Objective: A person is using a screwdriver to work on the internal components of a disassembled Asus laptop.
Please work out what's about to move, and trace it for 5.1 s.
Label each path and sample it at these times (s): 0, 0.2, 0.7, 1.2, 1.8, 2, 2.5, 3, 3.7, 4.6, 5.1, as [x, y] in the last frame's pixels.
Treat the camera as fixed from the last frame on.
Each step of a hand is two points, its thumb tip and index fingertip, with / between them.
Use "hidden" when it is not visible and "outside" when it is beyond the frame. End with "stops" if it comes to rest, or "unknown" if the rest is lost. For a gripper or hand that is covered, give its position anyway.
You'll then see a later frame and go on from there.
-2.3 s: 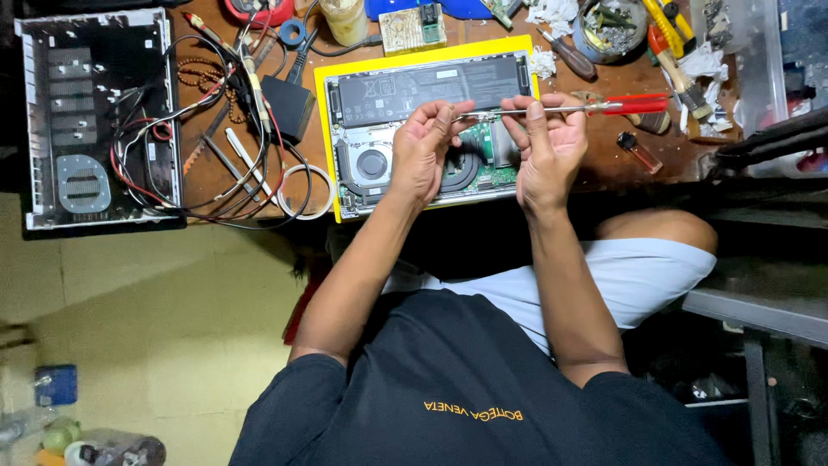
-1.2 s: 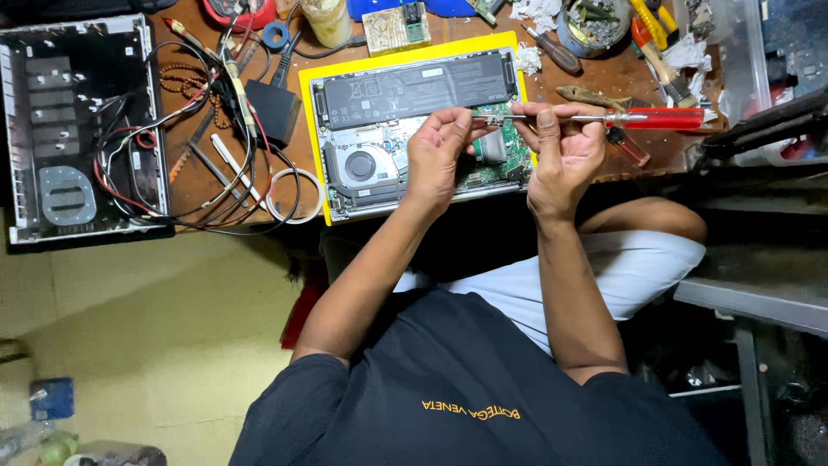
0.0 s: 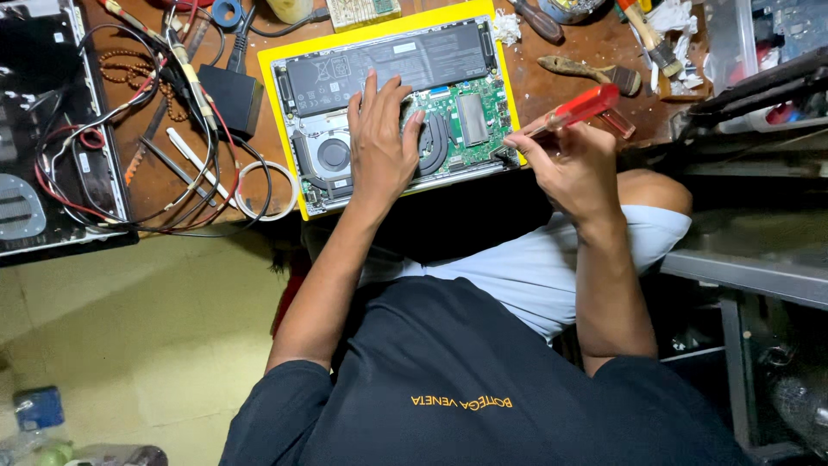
red-handled screwdriver: [567, 115] [564, 111] [551, 119] [561, 117] [554, 111] [556, 111] [562, 112] [635, 121] [612, 150] [587, 207] [608, 195]
left hand: [418, 113]/[411, 93] [418, 113]/[411, 92] [512, 152]/[511, 141] [482, 156]/[514, 144] [497, 149]/[523, 142] [500, 141]/[523, 133] [514, 141]/[522, 148] [509, 149]/[516, 122] [499, 155]/[493, 137] [498, 150]/[498, 146] [492, 144]/[491, 146]
right hand: [509, 136]/[521, 136] [503, 134]/[516, 134] [494, 133]/[520, 142] [538, 125]/[563, 73] [539, 129]/[578, 70] [541, 119]/[582, 76] [532, 114]/[613, 82] [572, 122]/[607, 79] [538, 137]/[543, 141] [513, 162]/[526, 165] [533, 164]/[542, 165]

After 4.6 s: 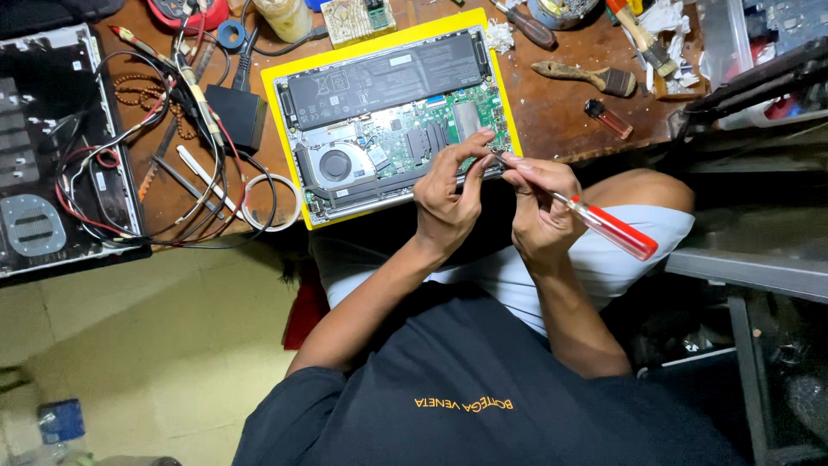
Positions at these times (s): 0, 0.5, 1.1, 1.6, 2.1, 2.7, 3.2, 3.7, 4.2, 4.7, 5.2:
red-handled screwdriver: [578, 208] [598, 196] [604, 173] [589, 148] [578, 140] [622, 38] [579, 28] [532, 2] outside [506, 1] outside
left hand: [489, 156]/[489, 153] [484, 151]/[482, 153] [459, 140]/[457, 136] [466, 144]/[458, 129] [448, 135]/[450, 128] [433, 99]/[423, 64] [425, 109]/[421, 69] [445, 85]/[433, 61] [481, 52]/[489, 48] [480, 55]/[502, 53] [471, 48]/[484, 59]
right hand: [504, 167]/[516, 170] [523, 168]/[532, 170] [546, 150]/[555, 153] [552, 134]/[556, 137] [539, 126]/[543, 131] [545, 25]/[555, 28] [518, 41]/[525, 53] [480, 38]/[502, 46] [475, 26]/[511, 61] outside outside

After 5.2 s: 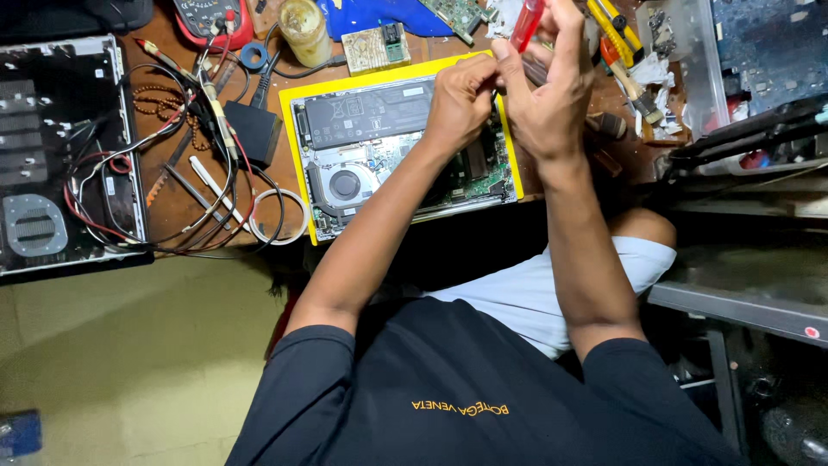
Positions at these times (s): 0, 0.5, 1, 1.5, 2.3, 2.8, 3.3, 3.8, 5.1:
red-handled screwdriver: [521, 36] [523, 44] [567, 65] [584, 155] [565, 159] [567, 161] [567, 164] [580, 168] [561, 172]
left hand: [484, 85]/[496, 96] [504, 83]/[510, 93] [510, 119]/[510, 83] [488, 162]/[494, 138] [485, 165]/[475, 150] [486, 164]/[472, 158] [475, 158]/[472, 160] [457, 143]/[455, 146] [436, 141]/[440, 143]
right hand: [503, 38]/outside [508, 56]/outside [551, 64]/[608, 22] [523, 153]/[532, 149] [516, 156]/[522, 153] [516, 157]/[523, 156] [511, 160]/[521, 159] [523, 150]/[535, 153] [501, 151]/[513, 157]

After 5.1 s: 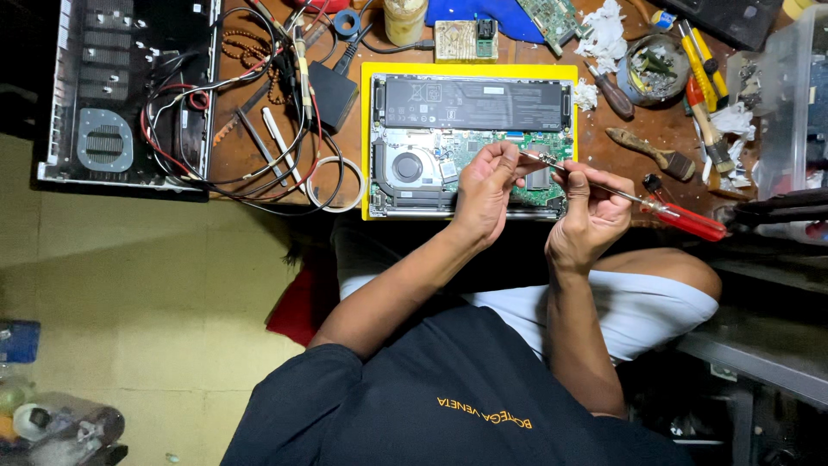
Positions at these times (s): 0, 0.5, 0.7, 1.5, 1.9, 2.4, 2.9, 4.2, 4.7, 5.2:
red-handled screwdriver: [639, 202] [635, 200] [643, 200] [592, 113] [559, 94] [554, 82] [542, 65] [545, 64] [601, 101] [609, 155]
left hand: [514, 145]/[515, 149] [517, 155]/[516, 155] [480, 127]/[487, 113] [420, 105]/[417, 67] [420, 108]/[417, 71] [503, 127]/[496, 112] [500, 117]/[510, 122] [500, 107]/[508, 125] [505, 147]/[515, 125] [531, 176]/[531, 156]
right hand: [581, 169]/[591, 177] [583, 172]/[593, 179] [591, 171]/[602, 177] [539, 119]/[538, 116] [517, 113]/[513, 108] [507, 93]/[530, 141] [521, 91]/[567, 16] [526, 68]/[564, 34] [585, 90]/[673, 69] [572, 158]/[578, 156]

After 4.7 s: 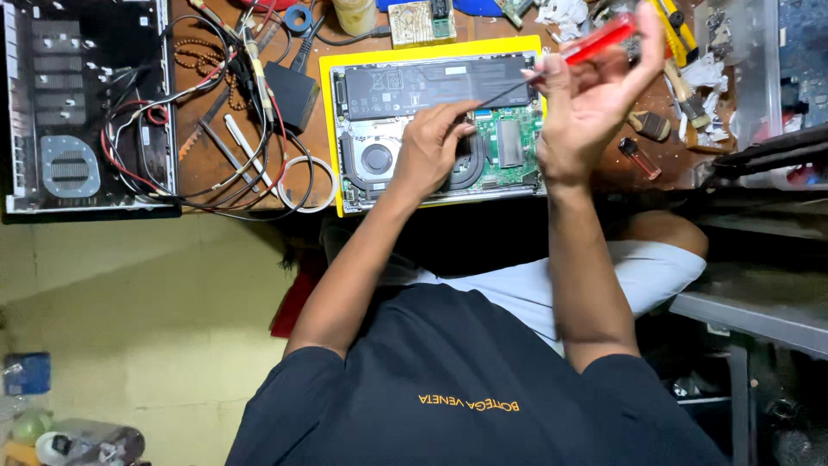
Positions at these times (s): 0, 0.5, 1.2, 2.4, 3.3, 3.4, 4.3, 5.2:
red-handled screwdriver: [556, 67] [580, 123] [585, 127] [586, 133] [599, 148] [600, 149] [607, 156] [636, 159]
left hand: [473, 127]/[479, 103] [503, 154]/[500, 134] [501, 148]/[498, 135] [507, 146]/[508, 140] [497, 139]/[502, 141] [495, 142]/[500, 142] [489, 130]/[489, 129] [518, 140]/[517, 135]
right hand: [541, 58]/[623, 24] [543, 130]/[550, 127] [541, 128]/[550, 128] [536, 131]/[546, 134] [545, 138]/[556, 143] [546, 138]/[557, 142] [566, 140]/[573, 144] [599, 142]/[605, 148]

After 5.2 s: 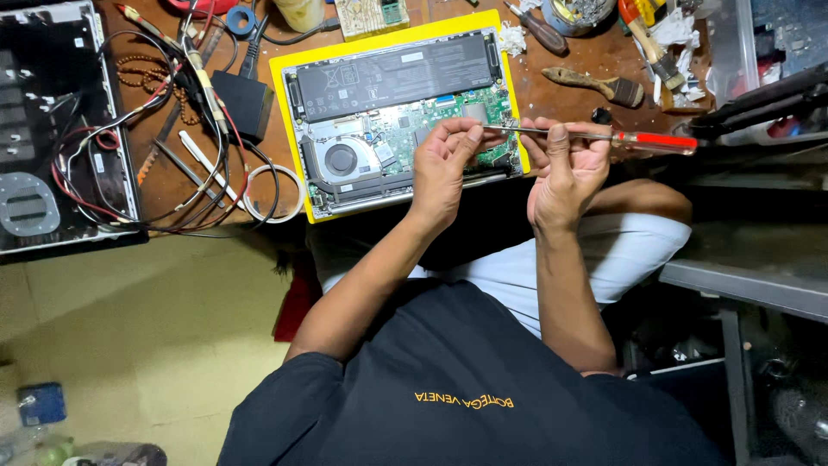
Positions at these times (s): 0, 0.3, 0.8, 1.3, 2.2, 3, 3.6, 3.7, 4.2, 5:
red-handled screwdriver: [600, 136] [648, 133] [599, 134] [581, 134] [572, 122] [558, 124] [629, 116] [615, 107] [514, 99] [512, 105]
left hand: [479, 128]/[478, 121] [485, 150]/[482, 123] [474, 157]/[470, 133] [473, 156]/[473, 134] [530, 151]/[542, 145] [527, 147]/[530, 162] [509, 154]/[517, 127] [489, 152]/[499, 135] [427, 140]/[435, 125] [413, 131]/[425, 119]
right hand: [561, 122]/[569, 127] [590, 117]/[605, 118] [540, 136]/[546, 145] [523, 144]/[529, 150] [548, 119]/[583, 96] [538, 125]/[579, 81] [634, 82]/[755, 69] [623, 83]/[743, 58] [459, 118]/[472, 113] [455, 115]/[469, 112]

